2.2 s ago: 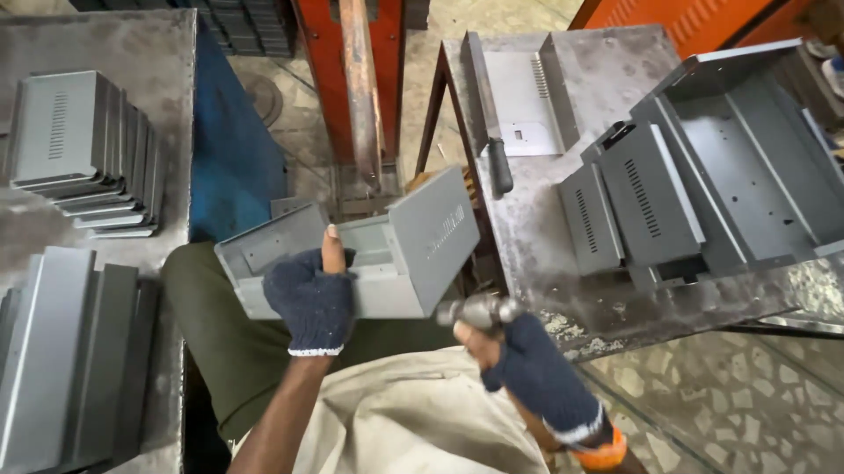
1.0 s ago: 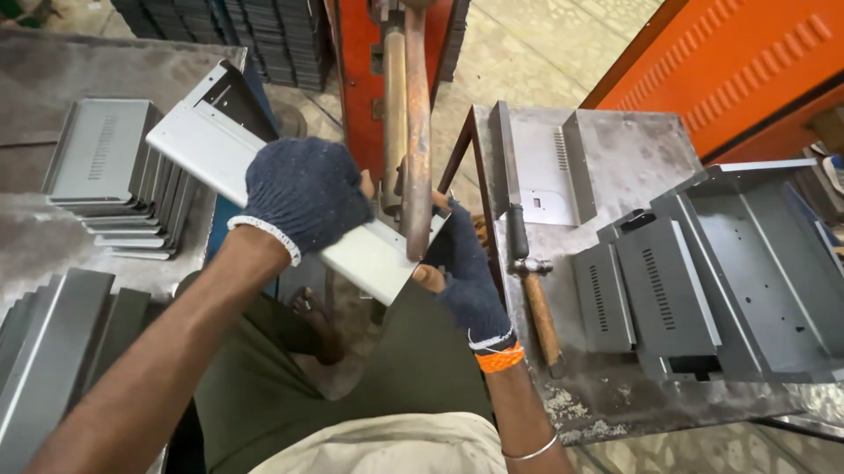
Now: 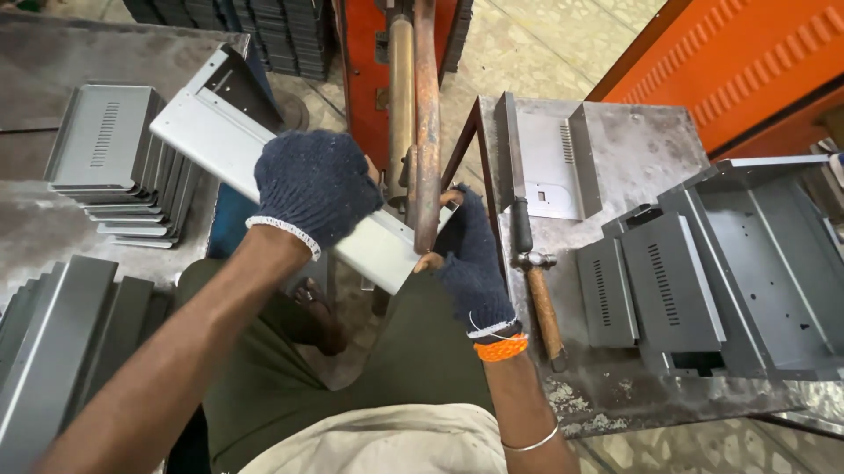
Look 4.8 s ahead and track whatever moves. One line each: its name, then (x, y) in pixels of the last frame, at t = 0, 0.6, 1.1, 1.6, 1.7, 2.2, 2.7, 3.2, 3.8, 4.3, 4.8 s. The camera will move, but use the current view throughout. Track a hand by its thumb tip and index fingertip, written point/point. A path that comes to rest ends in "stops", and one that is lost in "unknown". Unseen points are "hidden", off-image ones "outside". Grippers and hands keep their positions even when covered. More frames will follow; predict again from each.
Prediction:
ball-peen hammer with wooden handle: (542, 305) (542, 305) (542, 305) (542, 305) (542, 305) (542, 305) (537, 300) (533, 373) (520, 374) (542, 294) (538, 292)
grey sheet-metal enclosure with vented ends: (301, 191) (298, 185) (294, 188) (302, 178) (301, 180) (308, 186) (305, 259) (324, 298) (335, 300) (358, 297) (457, 337)
left hand: (369, 173)/(352, 180) (374, 174)/(358, 177) (369, 186)/(357, 188) (377, 172)/(360, 169) (378, 173)/(359, 169) (386, 182)/(366, 175) (374, 217)/(346, 231) (369, 244)/(335, 275) (374, 242)/(349, 271) (394, 248)/(381, 288) (485, 297)/(456, 338)
right hand: (398, 271)/(433, 199) (407, 258)/(435, 192) (418, 261)/(445, 194) (438, 213)/(435, 171) (438, 211)/(431, 172) (447, 224)/(451, 195) (506, 259)/(541, 253) (524, 368)/(522, 348) (504, 360)/(494, 366) (532, 305)/(547, 281) (570, 274)/(554, 247)

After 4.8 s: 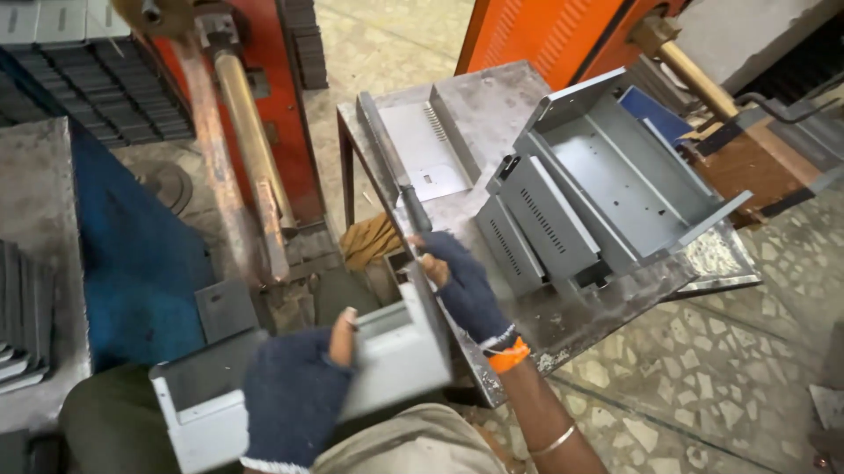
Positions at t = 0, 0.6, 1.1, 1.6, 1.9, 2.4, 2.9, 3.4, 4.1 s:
grey sheet-metal enclosure with vented ends: (310, 375) (651, 136) (655, 166) (692, 167) (563, 188) stops
grey sheet-metal chassis with keyhole slots: hidden hidden hidden hidden hidden outside outside outside (70, 246)
left hand: (347, 318)/(337, 368) (524, 354)/(523, 324) (461, 302)/(464, 282) (447, 304)/(452, 284) (373, 305)/(375, 297) outside outside outside outside
right hand: (426, 263)/(412, 241) (791, 108)/(743, 141) (585, 159)/(607, 160) (574, 165)/(597, 137) (412, 271)/(419, 259) (49, 456)/(37, 436) outside outside (105, 326)/(146, 272)

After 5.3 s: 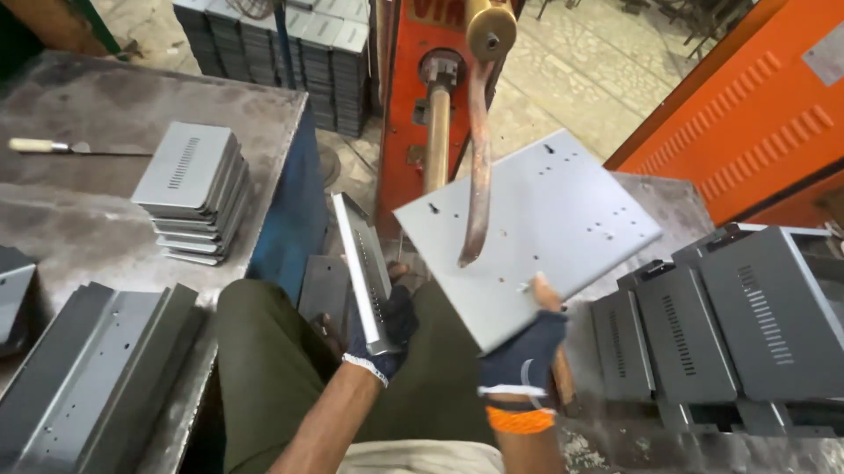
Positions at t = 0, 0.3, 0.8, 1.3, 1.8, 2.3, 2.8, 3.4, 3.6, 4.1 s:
grey sheet-metal chassis with keyhole slots: (527, 237) (523, 255) (519, 257) (519, 239) (528, 210) (518, 198) (519, 204) (525, 203) (513, 214) (516, 224)
small grey vented end panel: (365, 273) (402, 293) (413, 289) (416, 271) (424, 234) (420, 220) (420, 224) (420, 235) (426, 277) (489, 317)
left hand: (355, 271)/(402, 267) (377, 284)/(416, 308) (395, 265)/(420, 281) (458, 348)/(398, 258) (465, 320)/(408, 218) (462, 306)/(401, 203) (457, 301)/(402, 202) (439, 276)/(422, 215) (403, 241)/(365, 196) (423, 250)/(447, 233)
right hand: (540, 264)/(535, 264) (508, 313)/(497, 291) (494, 335)/(482, 317) (512, 308)/(480, 281) (504, 253)/(516, 241) (499, 239)/(500, 231) (494, 242)/(493, 236) (502, 257)/(499, 244) (525, 281)/(503, 263) (568, 269)/(558, 268)

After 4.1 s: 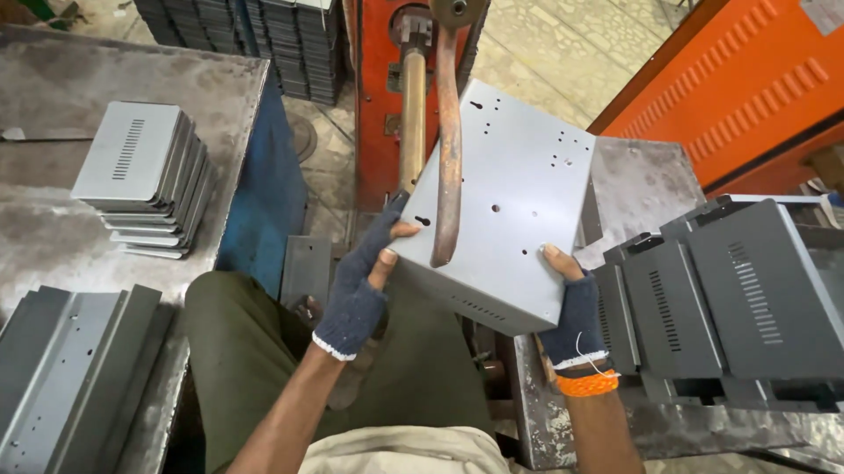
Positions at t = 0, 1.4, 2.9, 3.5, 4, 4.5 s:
grey sheet-metal chassis with keyhole slots: (498, 204) (499, 188) (507, 180) (486, 182) (429, 167) (436, 162)
small grey vented end panel: (472, 303) (472, 290) (494, 290) (468, 292) (402, 276) (399, 265)
left hand: (396, 240)/(423, 219) (401, 230)/(420, 220) (452, 278)/(434, 234) (423, 283)/(366, 200) (356, 258)/(329, 204) (352, 243)/(326, 196)
right hand: (554, 248)/(544, 245) (561, 238)/(552, 230) (575, 226)/(566, 224) (545, 239)/(540, 217) (493, 220)/(480, 213) (506, 236)/(496, 219)

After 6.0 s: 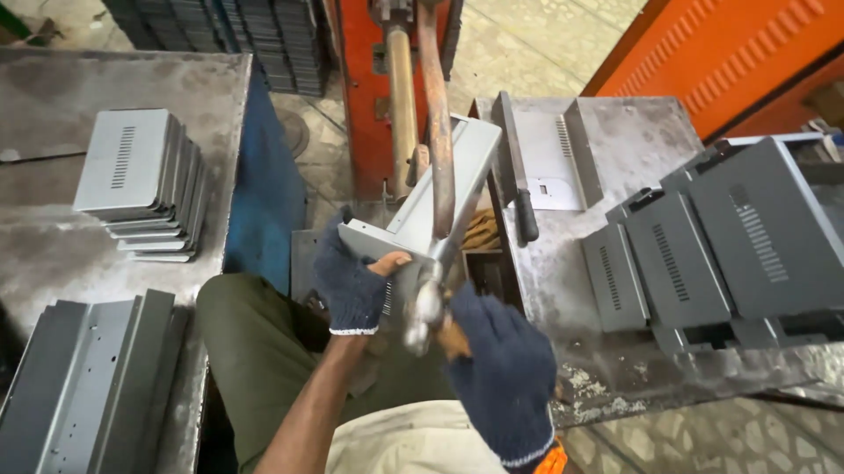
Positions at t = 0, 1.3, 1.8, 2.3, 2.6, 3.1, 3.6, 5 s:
ball-peen hammer with wooden handle: (468, 349) (567, 291) (556, 276) stops
grey sheet-metal chassis with keyhole slots: (435, 198) (475, 190) (499, 210) (531, 202) (528, 199) (519, 203) (512, 182) (383, 303)
small grey vented end panel: (386, 270) (390, 242) (399, 231) (416, 230) (414, 235) (410, 239) (406, 221) (472, 306)
left hand: (409, 258)/(352, 216) (413, 233)/(377, 181) (419, 233)/(402, 170) (433, 244)/(411, 178) (437, 249)/(413, 185) (433, 255)/(408, 191) (420, 227)/(413, 161) (388, 252)/(378, 296)
right hand: (456, 343)/(455, 283) (555, 269)/(568, 266) (455, 181)/(467, 204) (475, 173)/(497, 200) (464, 177)/(489, 197) (463, 183)/(482, 211) (467, 170)/(468, 179) (542, 227)/(558, 238)

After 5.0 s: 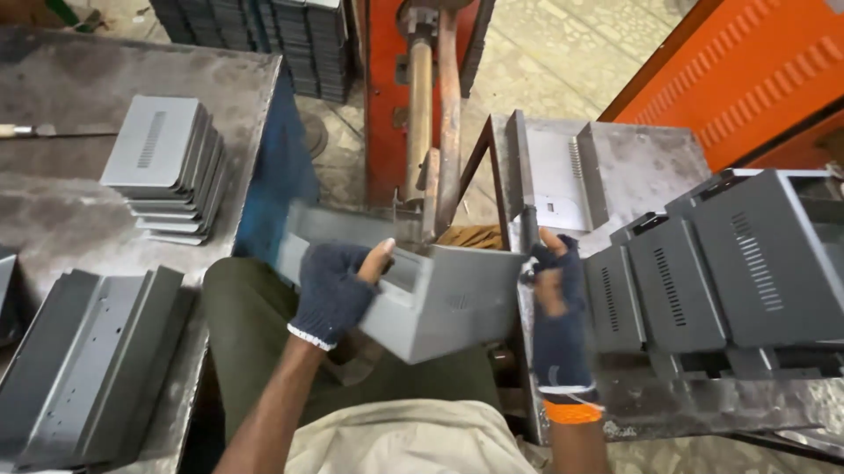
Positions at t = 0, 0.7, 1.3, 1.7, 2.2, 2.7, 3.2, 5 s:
ball-peen hammer with wooden handle: (541, 259) (541, 259) (541, 259) (541, 259) (541, 259) (541, 259) (568, 310) (650, 302)
grey sheet-metal chassis with keyhole slots: (382, 290) (342, 172) (344, 162) (347, 156) (349, 156) (355, 164) (331, 253) (545, 358)
small grey vented end panel: (468, 303) (463, 225) (454, 224) (461, 212) (464, 210) (460, 215) (460, 265) (715, 436)
left hand: (393, 241)/(379, 283) (407, 168)/(394, 170) (409, 170)/(397, 163) (414, 153)/(399, 149) (419, 158)/(406, 152) (415, 167)/(401, 163) (393, 228)/(380, 244) (684, 440)/(658, 433)
right hand: (546, 235)/(561, 248) (433, 234)/(462, 175) (446, 230)/(468, 178) (477, 197)/(476, 166) (471, 191)/(465, 168) (469, 204)/(470, 180) (552, 306)/(565, 298) (713, 334)/(693, 349)

